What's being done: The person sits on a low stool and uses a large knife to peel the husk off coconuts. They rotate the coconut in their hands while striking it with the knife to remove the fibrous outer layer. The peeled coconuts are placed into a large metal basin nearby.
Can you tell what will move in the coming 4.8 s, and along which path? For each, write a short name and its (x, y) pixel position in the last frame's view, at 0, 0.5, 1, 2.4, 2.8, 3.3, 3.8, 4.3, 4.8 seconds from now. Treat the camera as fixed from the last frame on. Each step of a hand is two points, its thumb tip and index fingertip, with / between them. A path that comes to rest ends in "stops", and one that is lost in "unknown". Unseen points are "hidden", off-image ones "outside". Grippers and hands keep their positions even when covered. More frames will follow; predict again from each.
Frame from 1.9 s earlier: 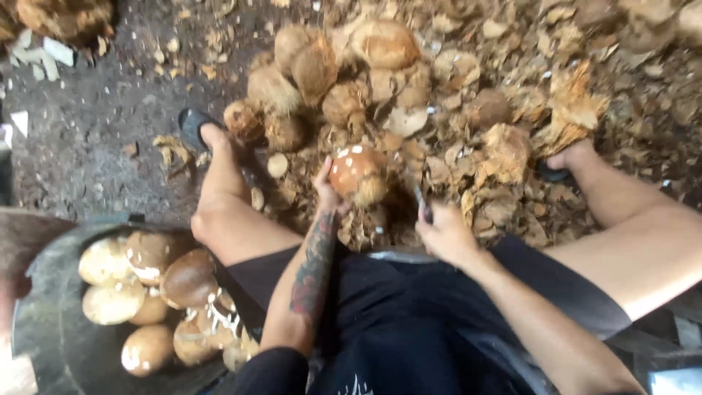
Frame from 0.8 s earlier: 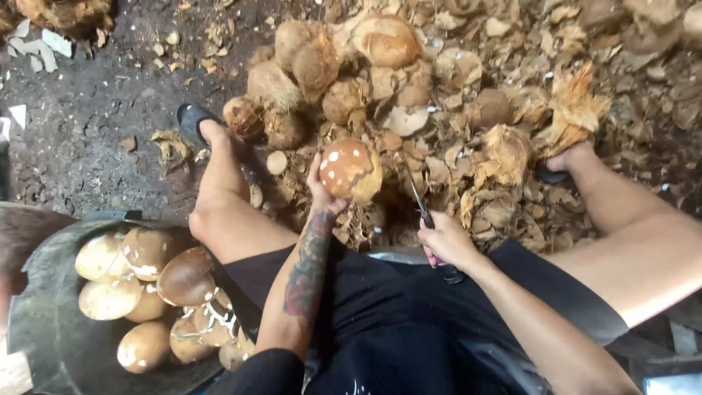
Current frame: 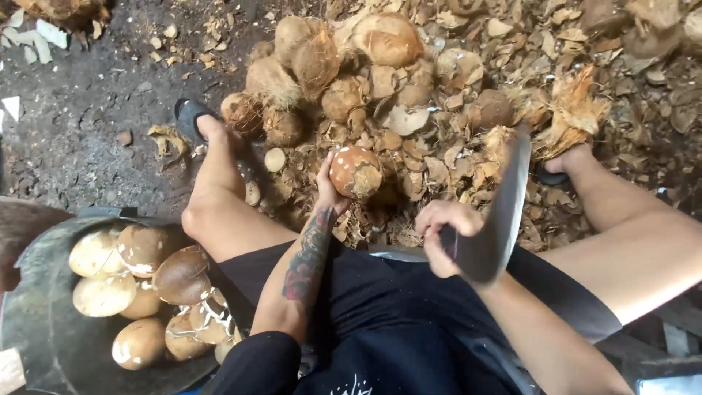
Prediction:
smooth brown coconut with white nicks: (355, 172) (357, 174) (353, 176) (353, 169) (353, 168) (350, 167) (354, 176) (341, 156) (351, 169)
large curved knife: (499, 214) (475, 189) (436, 199) (418, 204) (395, 197) (494, 232) (440, 157) (428, 186) (408, 205)
left hand: (331, 152)/(351, 155) (337, 150)/(357, 157) (332, 147)/(352, 151) (319, 144)/(347, 144) (325, 152)/(348, 155) (318, 155)/(340, 153) (324, 155)/(345, 155) (303, 150)/(337, 141) (313, 148)/(346, 145)
right hand: (426, 231)/(428, 237) (424, 230)/(430, 240) (419, 233)/(422, 234) (418, 240)/(422, 247) (402, 230)/(404, 214) (414, 235)/(420, 245) (420, 202)/(422, 222) (415, 212)/(423, 232) (409, 238)/(413, 245)

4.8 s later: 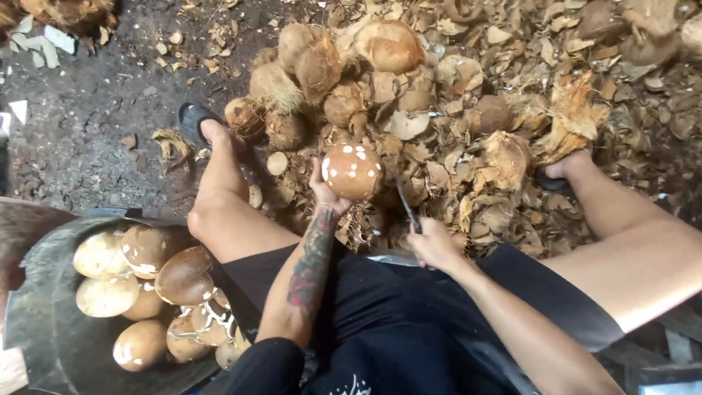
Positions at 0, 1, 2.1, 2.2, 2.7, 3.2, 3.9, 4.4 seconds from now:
smooth brown coconut with white nicks: (352, 171) (359, 181) (345, 159) (344, 161) (347, 160) (364, 179) (371, 176) (358, 170)
large curved knife: (408, 207) (515, 226) (412, 186) (381, 190) (389, 187) (396, 202) (405, 192) (402, 191)
left hand: (315, 151)/(348, 148) (336, 163)/(353, 165) (312, 158)/(336, 156) (314, 160)/(337, 158) (314, 153)/(338, 150) (343, 158)/(360, 161) (351, 156)/(378, 163) (329, 156)/(356, 155)
right hand: (410, 240)/(413, 246) (427, 241)/(437, 251) (396, 217)/(396, 212) (378, 220)/(380, 202) (393, 220)/(396, 223) (413, 228)/(408, 218) (410, 227)/(408, 206) (409, 229)/(408, 214)

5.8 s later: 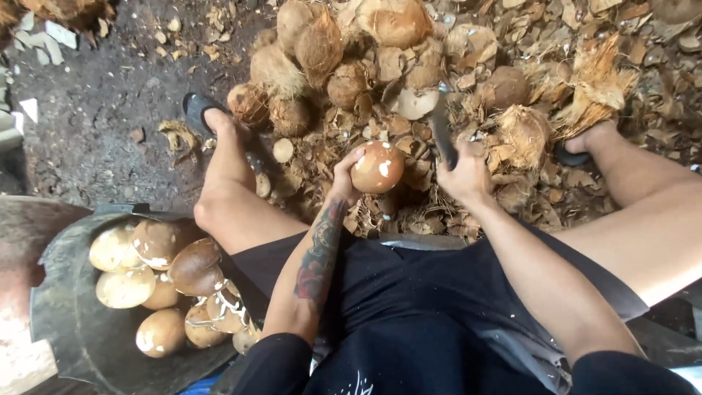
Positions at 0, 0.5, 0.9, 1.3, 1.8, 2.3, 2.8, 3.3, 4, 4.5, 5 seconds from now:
smooth brown coconut with white nicks: (377, 167) (371, 157) (376, 162) (376, 164) (370, 167) (121, 291) (168, 367) (161, 363) (158, 372) stops
large curved knife: (442, 134) (414, 165) (456, 133) (471, 136) (453, 162) (453, 162) (453, 162) (453, 162) (453, 162) (469, 153) (659, 74)
left hand: (363, 149)/(373, 142) (355, 137)/(370, 137) (345, 132)/(379, 135) (351, 142)/(373, 145) (365, 137)/(368, 129) (114, 303)/(106, 272) (205, 376)/outside (202, 383)/outside (245, 160)/(232, 143) (360, 155)/(353, 148) (424, 128)/(420, 123)
right hand: (437, 167)/(449, 156) (426, 196)/(427, 183) (440, 164)/(457, 159) (457, 168)/(479, 153) (375, 197)/(361, 137) (184, 291)/(104, 238) (183, 381)/(154, 342) (172, 361)/(149, 336) (382, 49)/(379, 50) (451, 193)/(468, 179) (622, 108)/(627, 96)

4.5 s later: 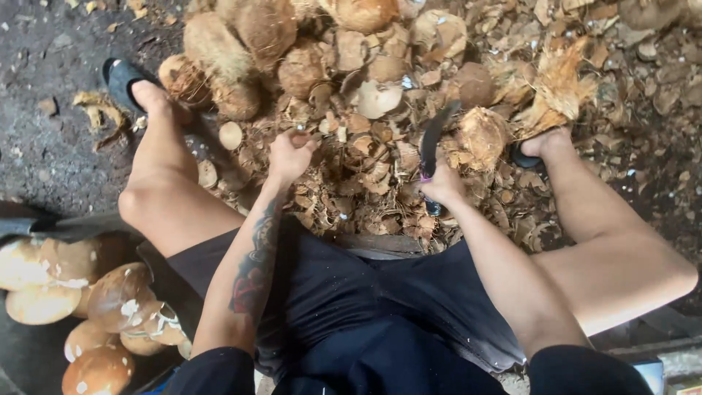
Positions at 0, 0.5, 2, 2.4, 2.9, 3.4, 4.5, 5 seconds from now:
large curved knife: (430, 148) (619, 96) (411, 244) (369, 231) (428, 223) (369, 210) (351, 233) (365, 216)
fibrous pale-husked coconut: (482, 137) (482, 137) (296, 146) (307, 135) (319, 136) (324, 155) (304, 149) (319, 159)
left hand: (316, 145)/(310, 136) (385, 123)/(381, 116) (253, 136)/(277, 131) (248, 129)/(277, 118) (258, 133)/(298, 119) (280, 134)/(299, 126) (257, 131)/(285, 123) (263, 134)/(291, 123)
right hand: (410, 188)/(428, 173) (580, 124)/(586, 112) (376, 236)/(380, 243) (359, 297)/(362, 300) (376, 266)/(381, 274) (380, 237)/(388, 256) (365, 277)/(366, 282) (378, 237)/(390, 261)

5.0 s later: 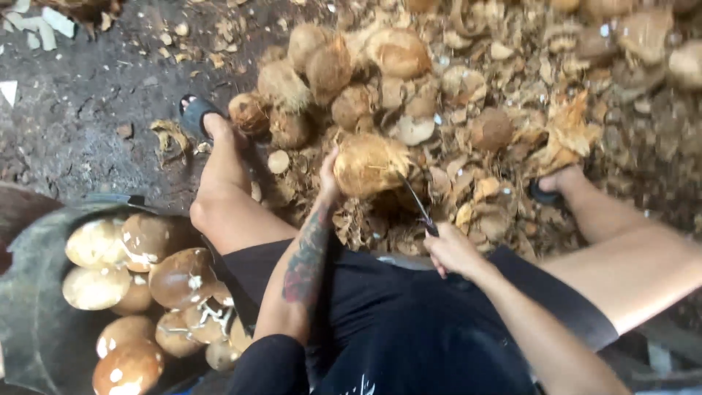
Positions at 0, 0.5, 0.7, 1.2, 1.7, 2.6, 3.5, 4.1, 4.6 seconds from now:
large curved knife: (419, 205) (422, 198) (445, 198) (429, 210) (438, 156) hidden (452, 150) stops
fibrous pale-husked coconut: (371, 165) (369, 153) (373, 163) (359, 145) (368, 161) (400, 187) (413, 191) (382, 164) (395, 166)
long strip of coconut husk: hidden hidden hidden hidden hidden (425, 145) (520, 140) (575, 127) (572, 135)
left hand: (329, 136)/(350, 133) (333, 136)/(352, 135) (346, 142)/(362, 145) (333, 140)/(327, 129) (333, 138)/(366, 140) (387, 147)/(400, 156) (409, 200)/(414, 166) (361, 153)/(378, 146) (357, 131)/(390, 142)
right hand: (426, 231)/(436, 254) (426, 221)/(431, 239) (446, 242)/(449, 254) (434, 235)/(438, 247) (437, 190)/(444, 189) (427, 150)/(424, 162) (562, 133)/(547, 125) (562, 147)/(583, 116) (395, 161)/(403, 137)

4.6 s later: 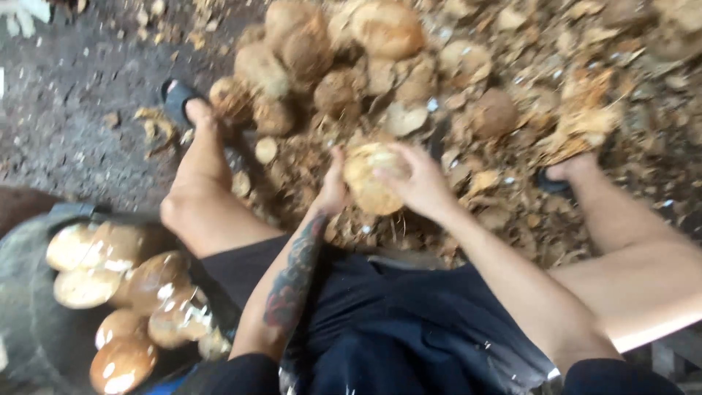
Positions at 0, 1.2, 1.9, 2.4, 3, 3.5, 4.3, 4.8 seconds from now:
fibrous pale-husked coconut: (375, 178) (368, 209) (377, 206) (397, 198) (392, 194) (374, 178) (378, 178) (348, 167)
small tuft of coconut husk: hidden hidden hidden (408, 168) (455, 143) (679, 84) (577, 121) (577, 121)
left hand: (331, 143)/(373, 148) (386, 207)/(388, 182) (389, 203)/(383, 183) (401, 207)/(390, 177) (384, 206)/(397, 158) (346, 171)/(365, 152) (359, 161)/(375, 134) (332, 167)/(335, 131)
right hand: (372, 176)/(382, 146) (375, 196)/(371, 174) (384, 181)/(382, 173) (416, 159)/(411, 158) (451, 139)/(434, 144) (646, 96)/(698, 101) (404, 158)/(398, 153) (373, 185)/(393, 160)

